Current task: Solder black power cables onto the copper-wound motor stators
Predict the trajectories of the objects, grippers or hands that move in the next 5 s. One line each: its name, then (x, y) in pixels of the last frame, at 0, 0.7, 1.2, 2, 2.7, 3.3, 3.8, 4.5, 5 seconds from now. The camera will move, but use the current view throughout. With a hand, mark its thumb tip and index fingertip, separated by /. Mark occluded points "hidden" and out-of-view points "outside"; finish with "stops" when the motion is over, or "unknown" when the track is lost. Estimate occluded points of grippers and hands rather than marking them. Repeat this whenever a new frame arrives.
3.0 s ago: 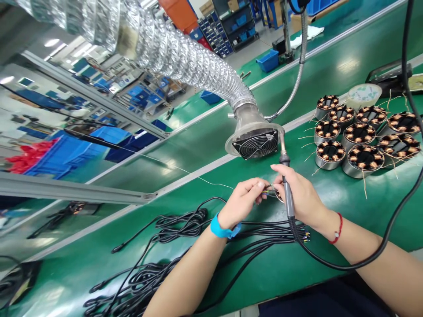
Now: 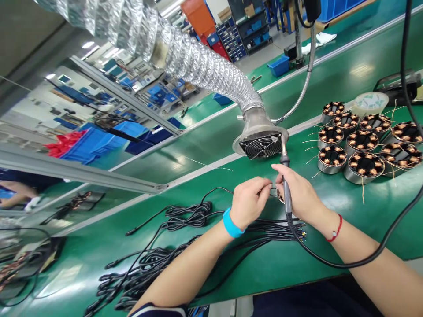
black power cable: (188, 216) (190, 216) (192, 215) (194, 215) (193, 217) (192, 216) (190, 215) (175, 216) (172, 217)
left hand: (268, 184)/(272, 190) (270, 189)/(266, 196) (271, 183)/(269, 190) (271, 185)/(271, 192) (273, 184)/(267, 192) (274, 189)/(267, 192) (273, 185)/(272, 190) (270, 188)/(265, 196) (271, 188)/(269, 195)
right hand: (280, 183)/(270, 169) (280, 186)/(269, 175) (282, 183)/(272, 169) (282, 182)/(270, 169) (282, 183)/(271, 168) (283, 183)/(270, 168) (282, 183)/(271, 168) (282, 189)/(272, 177) (280, 190)/(275, 176)

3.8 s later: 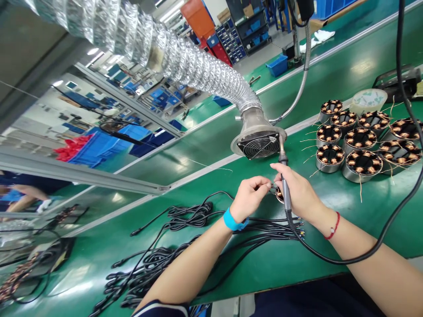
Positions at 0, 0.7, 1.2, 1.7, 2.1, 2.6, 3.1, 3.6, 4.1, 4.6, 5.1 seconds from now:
soldering iron: (286, 188) (287, 191) (289, 190) (294, 190) (289, 185) (291, 185) (292, 185) (293, 180) (295, 184) (293, 189) (290, 192)
copper-wound motor stator: (280, 194) (286, 193) (288, 194) (288, 194) (290, 192) (288, 193) (288, 194) (291, 190) (291, 192) (287, 193) (286, 190)
black power cable: (189, 216) (178, 216) (174, 217) (171, 221) (172, 220) (173, 220) (171, 219) (170, 226) (167, 224) (171, 216) (172, 214)
left hand: (271, 185)/(270, 190) (266, 188)/(263, 196) (268, 188)/(267, 194) (267, 189)/(267, 195) (272, 187)/(269, 193) (270, 188)/(271, 194) (269, 190)/(269, 194) (272, 186)/(272, 191) (267, 193)/(266, 196) (268, 193)/(268, 197) (268, 194)/(273, 200)
right hand: (280, 183)/(268, 168) (279, 188)/(269, 176) (278, 190)/(272, 176) (279, 187)/(274, 171) (278, 186)/(270, 174) (281, 186)/(274, 175) (283, 187)/(278, 174) (284, 182)/(279, 167) (281, 186)/(277, 174) (280, 188)/(277, 176) (279, 190)/(273, 179)

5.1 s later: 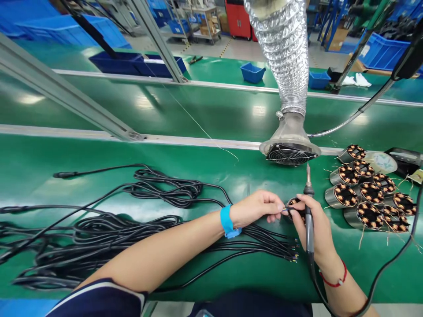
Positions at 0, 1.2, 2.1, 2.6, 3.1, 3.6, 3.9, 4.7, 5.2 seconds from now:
soldering iron: (309, 218) (321, 211) (355, 250) (352, 204) (301, 224) (305, 213) (306, 212) (309, 211) (330, 212)
copper-wound motor stator: (295, 210) (241, 150) stops
copper-wound motor stator: (342, 196) (342, 196) (342, 196) (337, 196) (286, 210) (291, 209) (294, 207) (296, 208) (302, 200)
black power cable: (167, 188) (180, 189) (167, 188) stops
thin silver solder wire: hidden (200, 119) (230, 137) (189, 136) (189, 135) (205, 128) (193, 138) (192, 134) (212, 126)
left hand: (289, 212)/(284, 217) (225, 146)/(223, 142) (260, 207)/(276, 199) (269, 205)/(267, 215) (273, 201)/(268, 203) (289, 195)/(282, 198) (289, 200)/(282, 208) (289, 215)/(285, 222) (278, 236)/(277, 235)
right hand: (295, 210)/(296, 198) (307, 204)/(312, 188) (325, 227)/(345, 219) (345, 204)/(343, 192) (288, 222)/(282, 208) (286, 218)/(294, 196) (288, 216)/(296, 195) (287, 216)/(296, 194) (303, 215)/(321, 189)

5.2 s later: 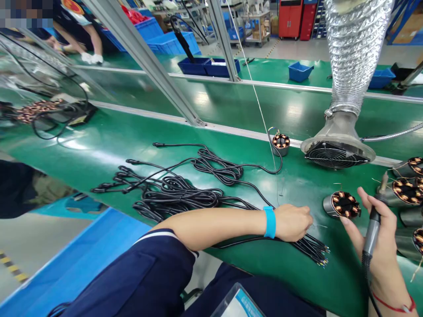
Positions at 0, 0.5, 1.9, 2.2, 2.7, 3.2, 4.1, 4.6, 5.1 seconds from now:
soldering iron: (374, 225) (413, 245) (371, 221) (361, 226) (363, 229) (395, 244) (374, 232) (375, 231) (378, 231)
black power cable: (251, 186) (246, 181) (252, 182) (253, 183) (256, 181) (259, 180) (266, 178) stops
thin silver solder wire: (262, 119) (257, 124) (254, 132) (267, 122) (250, 132) (266, 127) (270, 135) stops
left hand: (305, 234)/(303, 233) (316, 209)/(316, 209) (319, 223)/(313, 225) (320, 210)/(313, 227) (327, 215)/(319, 217) (324, 186)/(322, 190) stops
right hand: (339, 220)/(366, 198) (375, 221)/(401, 210) (344, 221)/(359, 203) (331, 217)/(350, 200) (333, 218)/(350, 204) (373, 226)/(376, 215) (360, 225)/(357, 213) (363, 224)/(360, 211) (366, 225)/(368, 211)

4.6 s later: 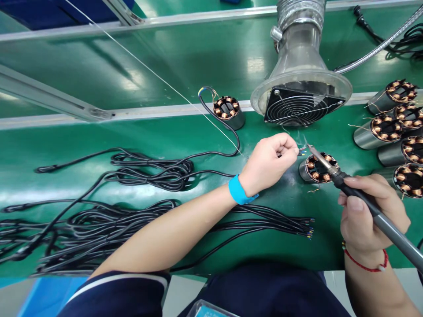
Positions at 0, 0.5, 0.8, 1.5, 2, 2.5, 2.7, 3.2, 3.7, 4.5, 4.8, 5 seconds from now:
soldering iron: (364, 203) (368, 201) (368, 196) (338, 169) (343, 171) (336, 164) (356, 181) (356, 229) (351, 228) (359, 193) (348, 183) (333, 181)
black power cable: (213, 172) (214, 171) (213, 171) (204, 174) (202, 169) (204, 166) (204, 166) (210, 168) (211, 167) (206, 166) (202, 167) (200, 168)
thin silver solder wire: (188, 102) (190, 101) (188, 99) (171, 89) (184, 77) (179, 86) (185, 88) (193, 99) (197, 100) (189, 90) (180, 88) (177, 91)
left hand: (294, 151)/(294, 156) (295, 151)/(295, 158) (295, 151)/(295, 157) (297, 153)/(295, 159) (297, 160)/(301, 167) (289, 157)/(292, 164) (289, 159)/(292, 166) (289, 157)/(293, 166) (288, 157)/(293, 165) (292, 157)/(295, 163) (293, 162)/(296, 168) (297, 167)/(298, 172)
right hand: (347, 195)/(343, 180) (352, 195)/(352, 177) (340, 191)/(359, 171) (310, 163)/(326, 139) (312, 165)/(336, 139) (310, 159)/(328, 133) (329, 167)/(344, 139) (338, 221)/(340, 210) (335, 219)/(334, 207) (332, 173)/(346, 142) (316, 175)/(342, 149) (308, 175)/(326, 150)

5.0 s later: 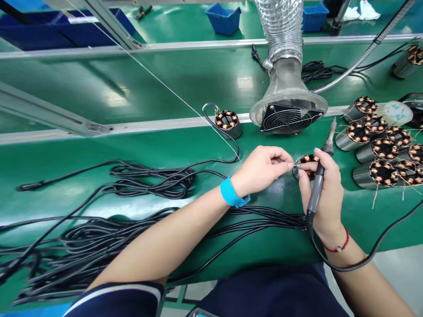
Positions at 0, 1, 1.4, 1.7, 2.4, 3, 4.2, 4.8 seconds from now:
soldering iron: (320, 174) (328, 180) (328, 179) (333, 180) (345, 225) (344, 225) (334, 187) (319, 177)
copper-wound motor stator: (306, 166) (307, 168) (309, 169) (310, 169) (311, 169) (311, 169) (307, 169) (304, 176)
black power cable: (208, 171) (210, 172) (213, 174) (214, 176) (216, 176) (216, 176) (211, 175) (205, 176)
thin silver solder wire: (192, 108) (198, 116) (203, 121) (206, 123) (207, 127) (209, 129) (202, 125) (176, 125)
left hand: (291, 166)/(292, 170) (283, 165)/(290, 170) (286, 170)/(292, 175) (286, 171)/(292, 175) (284, 173)/(290, 178) (284, 171)/(290, 177) (285, 170)/(291, 174) (291, 165)/(284, 169)
right hand: (300, 172)/(312, 150) (307, 177)/(309, 154) (306, 173)/(316, 153) (311, 178)/(321, 153) (325, 214)/(332, 211) (322, 215)/(330, 211) (311, 181)/(311, 159) (299, 178)/(306, 156)

